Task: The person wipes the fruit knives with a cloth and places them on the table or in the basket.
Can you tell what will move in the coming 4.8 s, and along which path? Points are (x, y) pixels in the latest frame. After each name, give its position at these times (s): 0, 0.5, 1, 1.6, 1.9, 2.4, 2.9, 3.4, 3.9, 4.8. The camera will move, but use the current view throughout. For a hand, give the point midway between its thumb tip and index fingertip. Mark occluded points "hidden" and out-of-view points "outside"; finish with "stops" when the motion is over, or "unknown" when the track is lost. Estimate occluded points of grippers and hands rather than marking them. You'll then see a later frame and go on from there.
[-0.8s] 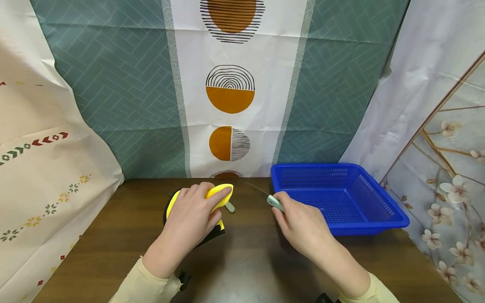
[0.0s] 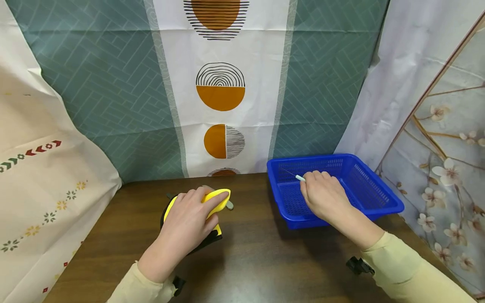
yellow cloth with black trim: (198, 213) (200, 214) (197, 214) (193, 214) (192, 214) (188, 213) (182, 213) (170, 213) (165, 215) (158, 219)
fruit knife with light blue handle: (298, 177) (299, 186) (293, 193) (288, 198) stops
left hand: (217, 204) (219, 207) (216, 206) (212, 206) (211, 206) (207, 206) (202, 205) (195, 204) (186, 205) (179, 208)
right hand: (304, 187) (302, 194) (295, 202) (290, 208) (290, 210) (291, 210) (288, 184) (260, 178) (233, 191) (220, 197)

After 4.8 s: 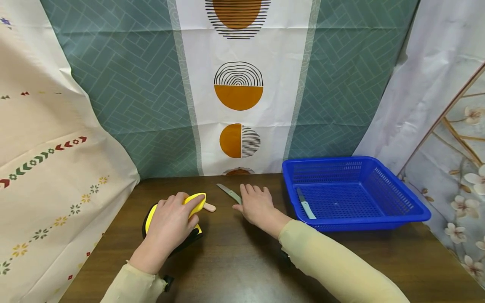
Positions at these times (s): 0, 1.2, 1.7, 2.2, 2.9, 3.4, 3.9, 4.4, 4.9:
yellow cloth with black trim: (176, 216) (175, 219) (176, 219) (176, 217) (177, 211) (189, 207) (204, 201) (215, 205) (225, 206)
fruit knife with green handle: (232, 194) (232, 194) (232, 196) (234, 195) (243, 188) (255, 188) (264, 186) (264, 190) (265, 191)
left hand: (196, 206) (195, 211) (196, 209) (195, 207) (197, 200) (212, 197) (222, 189) (234, 195) (244, 199)
right hand: (235, 196) (237, 202) (241, 202) (243, 198) (251, 198) (263, 198) (271, 198) (268, 201) (269, 201)

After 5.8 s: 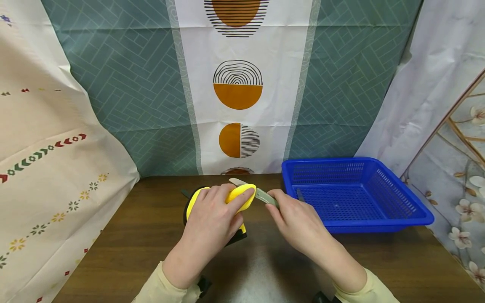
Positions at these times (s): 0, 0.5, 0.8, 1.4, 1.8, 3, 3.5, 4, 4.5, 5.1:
yellow cloth with black trim: (222, 209) (217, 206) (214, 204) (208, 202) (203, 201) (218, 207) (222, 211) (223, 211) (220, 209) (213, 206)
left hand: (244, 203) (237, 198) (234, 196) (228, 193) (223, 190) (239, 201) (244, 206) (244, 206) (241, 203) (233, 198)

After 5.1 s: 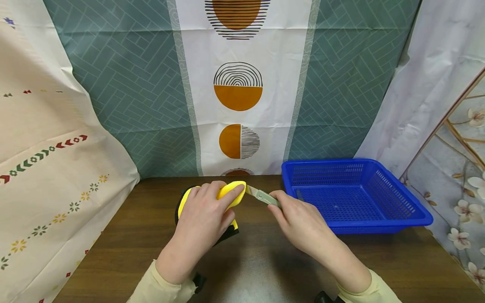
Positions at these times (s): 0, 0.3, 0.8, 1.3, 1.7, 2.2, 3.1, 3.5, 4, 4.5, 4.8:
yellow cloth with black trim: (213, 206) (210, 204) (204, 203) (199, 200) (199, 200) (201, 201) (210, 203) (221, 209) (227, 213) stops
left hand: (233, 198) (230, 197) (224, 193) (218, 190) (217, 190) (220, 191) (230, 195) (241, 203) (249, 209) stops

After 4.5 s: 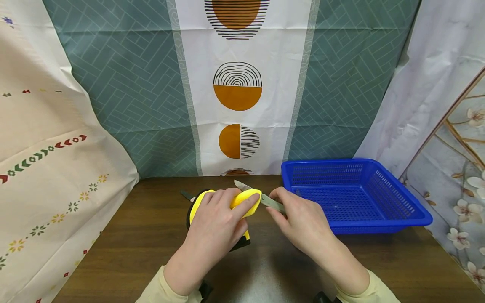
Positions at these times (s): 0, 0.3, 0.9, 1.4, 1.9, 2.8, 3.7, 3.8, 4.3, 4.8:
yellow cloth with black trim: (227, 214) (225, 213) (218, 208) (212, 205) (206, 203) (205, 202) (224, 212) (225, 213) (226, 213) (221, 211)
left hand: (248, 209) (247, 208) (239, 202) (233, 197) (226, 194) (224, 192) (247, 207) (247, 208) (247, 208) (243, 205)

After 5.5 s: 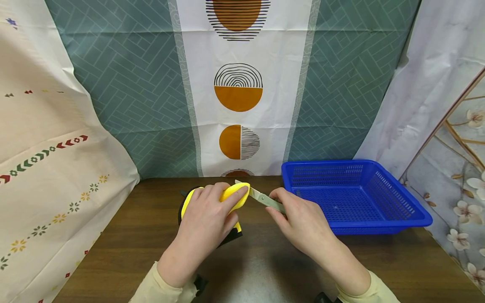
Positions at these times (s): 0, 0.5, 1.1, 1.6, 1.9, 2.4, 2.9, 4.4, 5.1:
yellow cloth with black trim: (217, 208) (212, 206) (205, 203) (203, 201) (210, 204) (224, 212) (227, 214) (214, 206) (205, 203)
left hand: (237, 201) (233, 197) (225, 193) (222, 191) (230, 196) (245, 206) (249, 209) (234, 199) (224, 193)

